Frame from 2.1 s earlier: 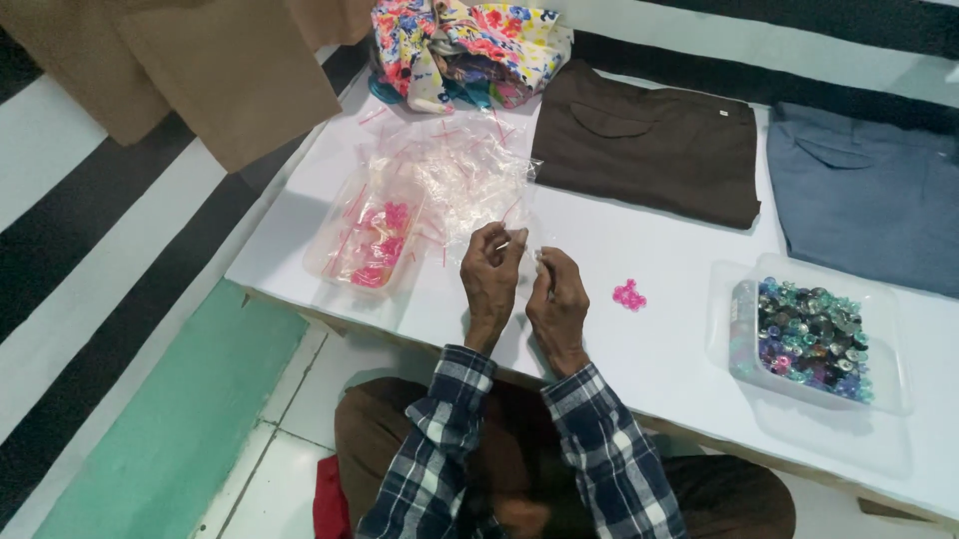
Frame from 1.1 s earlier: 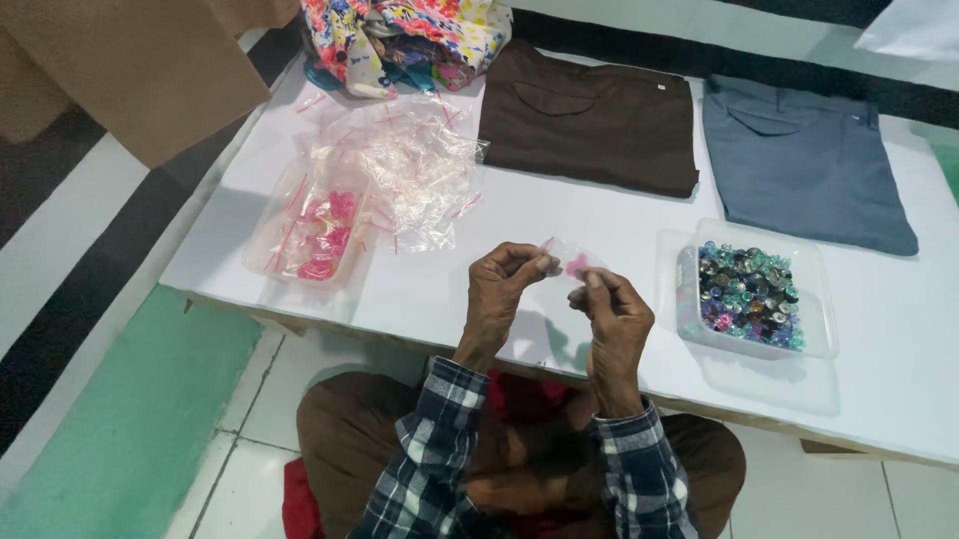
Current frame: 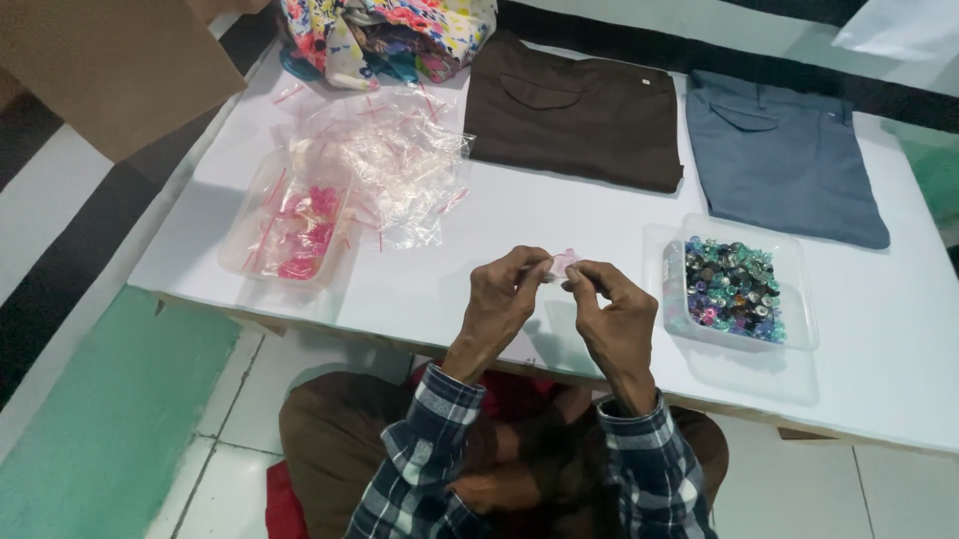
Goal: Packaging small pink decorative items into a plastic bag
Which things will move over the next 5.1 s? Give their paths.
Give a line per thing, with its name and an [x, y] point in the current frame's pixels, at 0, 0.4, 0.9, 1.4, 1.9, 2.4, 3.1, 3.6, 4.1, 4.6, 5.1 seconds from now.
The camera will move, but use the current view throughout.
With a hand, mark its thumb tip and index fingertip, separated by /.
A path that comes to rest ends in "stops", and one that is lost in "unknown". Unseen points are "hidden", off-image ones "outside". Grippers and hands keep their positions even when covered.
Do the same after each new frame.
small clear zip bag: [560, 266] [569, 264] [578, 268] [583, 279] [574, 292] [565, 280] [532, 274] [536, 261] [521, 273] [532, 269] [535, 268]
left hand: [547, 263]/[551, 261] [556, 263]/[560, 258] [566, 263]/[569, 260] [579, 296]/[587, 288] [558, 302]/[555, 299] [560, 285]/[543, 286] [527, 273]/[520, 268] [534, 271]/[528, 262] [523, 268]/[518, 255] [535, 263]/[529, 252] [540, 263]/[536, 252]
right hand: [568, 270]/[566, 268] [579, 276]/[563, 262] [579, 286]/[569, 279] [588, 292]/[588, 281] [598, 302]/[583, 300] [585, 290]/[573, 276] [579, 274]/[578, 263] [553, 253]/[553, 234] [580, 249]/[574, 232] [572, 264]/[572, 248] [559, 251]/[558, 238]

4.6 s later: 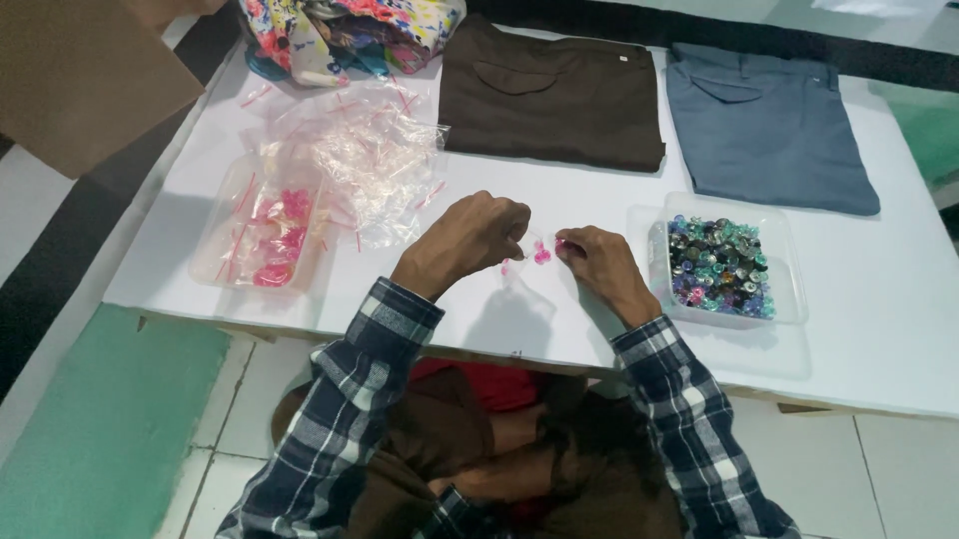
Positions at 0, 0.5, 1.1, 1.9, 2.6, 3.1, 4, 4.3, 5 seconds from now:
bunch of pink buttons: [542, 253] [542, 253] [542, 253] [482, 268] [483, 268] [489, 267] [488, 269] [482, 272] [509, 271]
left hand: [517, 254]/[511, 243] [523, 254]/[518, 242] [505, 251]/[498, 239] [500, 245]/[493, 234] [502, 246]/[499, 236] [506, 245]/[502, 235] [499, 243]/[498, 236] [507, 248]/[502, 235] [539, 236]/[514, 222]
right hand: [558, 252]/[558, 236] [540, 241]/[538, 228] [557, 252]/[554, 241] [550, 248]/[545, 227] [549, 257]/[547, 239] [523, 226]/[520, 206] [517, 230]/[515, 214] [526, 248]/[521, 247] [539, 239]/[542, 216]

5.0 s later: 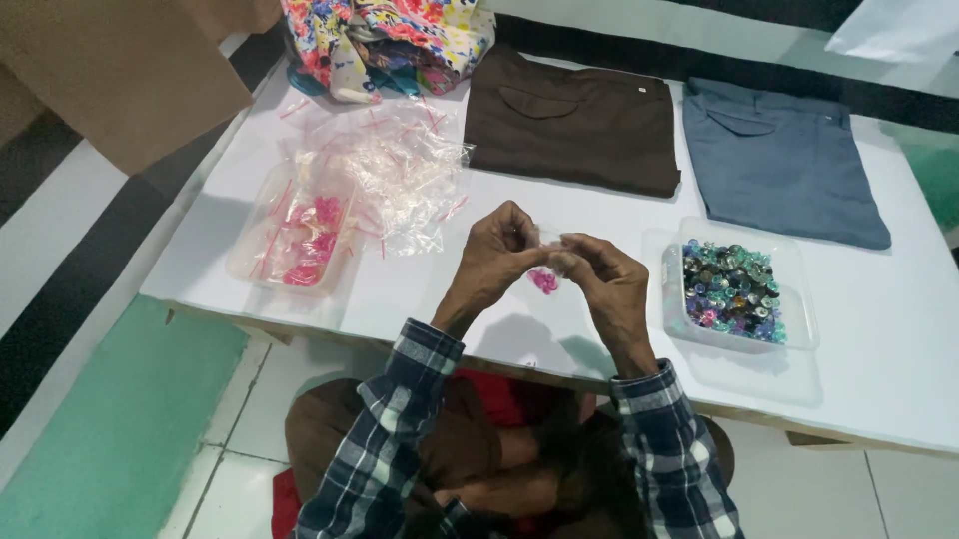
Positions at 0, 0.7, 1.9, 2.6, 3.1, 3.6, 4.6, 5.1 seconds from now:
small clear zip bag: [544, 265] [540, 278] [357, 232] [313, 224] [318, 224] [327, 216] stops
bunch of pink buttons: [542, 280] [539, 290] [364, 226] [313, 219] [318, 218] [329, 210] [342, 207] [342, 207]
pink button: [707, 317] [707, 317] [707, 317] [707, 317] [707, 317] [707, 317] [707, 317] [728, 304]
left hand: [559, 254]/[536, 240] [555, 270]/[552, 259] [313, 201]/[290, 187] [290, 213]/[291, 198] [297, 218]/[302, 225] [304, 189]/[309, 189] [705, 298]/[721, 302] [708, 298]/[708, 300]
right hand: [559, 257]/[564, 235] [554, 260]/[551, 256] [346, 228]/[369, 215] [313, 243]/[306, 230] [317, 244]/[321, 235] [374, 241]/[374, 217] [769, 314]/[749, 309] [745, 319]/[740, 314]

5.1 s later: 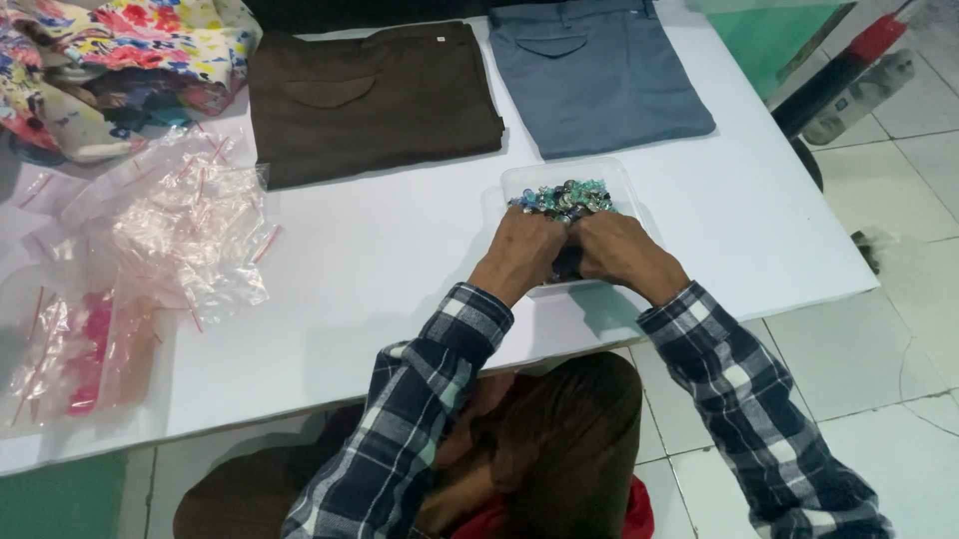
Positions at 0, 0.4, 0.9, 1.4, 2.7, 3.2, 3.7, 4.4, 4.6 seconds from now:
left hand: [547, 249]/[548, 250] [548, 248]/[547, 245] [544, 254]/[547, 246] [540, 225]/[537, 231] [552, 237]/[556, 246] [554, 242]/[555, 249] [551, 245]/[560, 245] [555, 206]/[567, 189] [535, 211]/[537, 190]
right hand: [586, 257]/[584, 252] [577, 237]/[571, 224] [583, 234]/[572, 222] [572, 249]/[548, 239] [577, 235]/[566, 217] [582, 226]/[574, 211] [586, 224]/[576, 210] [577, 218]/[573, 197] [566, 213]/[568, 199]

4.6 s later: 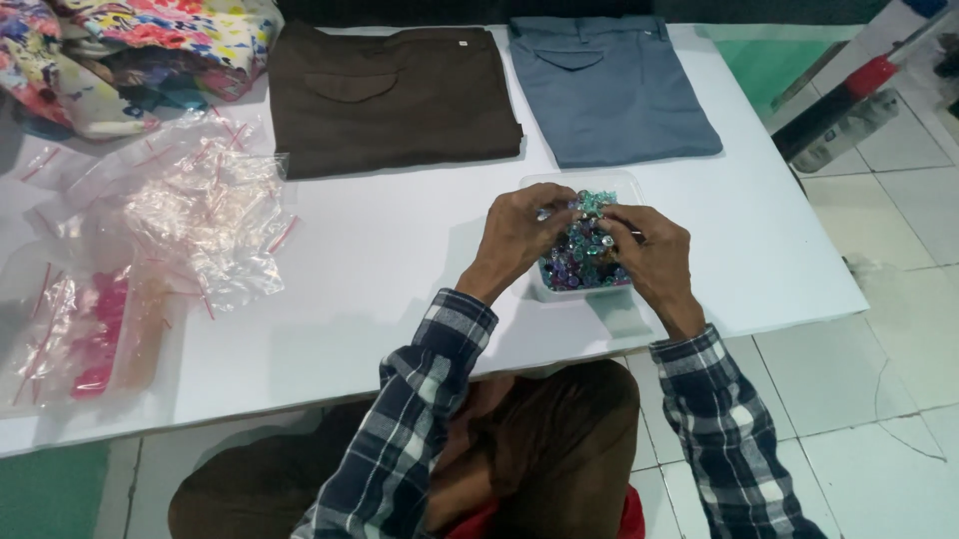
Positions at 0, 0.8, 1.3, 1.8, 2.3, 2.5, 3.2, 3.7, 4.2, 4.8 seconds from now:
left hand: [574, 216]/[578, 197] [414, 256]/[411, 247] [417, 252]/[407, 245] [411, 254]/[408, 240] [416, 250]/[414, 235] [418, 245]/[416, 233] [429, 245]/[428, 237] [435, 251]/[439, 238] [567, 256]/[572, 256] [573, 226]/[576, 234]
right hand: [603, 220]/[605, 208] [425, 248]/[427, 234] [422, 243]/[420, 231] [421, 251]/[413, 236] [407, 251]/[402, 244] [412, 249]/[406, 241] [433, 246]/[426, 234] [439, 250]/[435, 241] [615, 234]/[596, 218] [629, 208]/[619, 201]

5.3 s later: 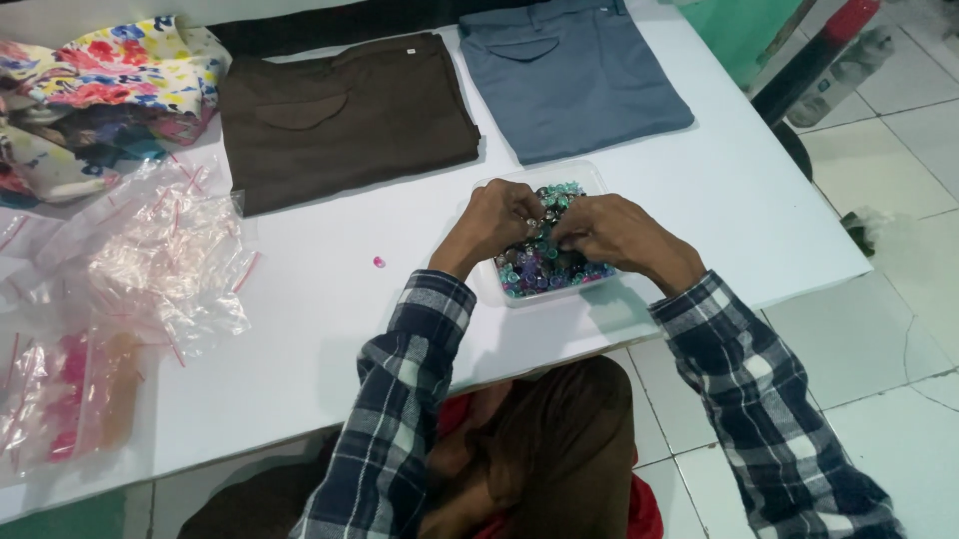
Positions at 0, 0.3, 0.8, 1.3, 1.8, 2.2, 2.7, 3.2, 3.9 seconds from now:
pink button: hidden hidden hidden hidden hidden hidden [556, 228] [504, 234] [372, 267]
left hand: [530, 232]/[545, 218] [520, 228]/[534, 225] [526, 239]/[541, 230] [517, 228]/[530, 225] [532, 243]/[532, 247] [546, 244]/[548, 241] [549, 235]/[555, 226] [510, 250]/[509, 234] [363, 277]/[359, 271]
right hand: [566, 244]/[551, 238] [558, 255]/[556, 252] [564, 242]/[557, 231] [552, 253]/[546, 246] [563, 235]/[555, 229] [567, 227]/[561, 215] [561, 237]/[556, 212] [503, 244]/[503, 235] [376, 271]/[382, 258]

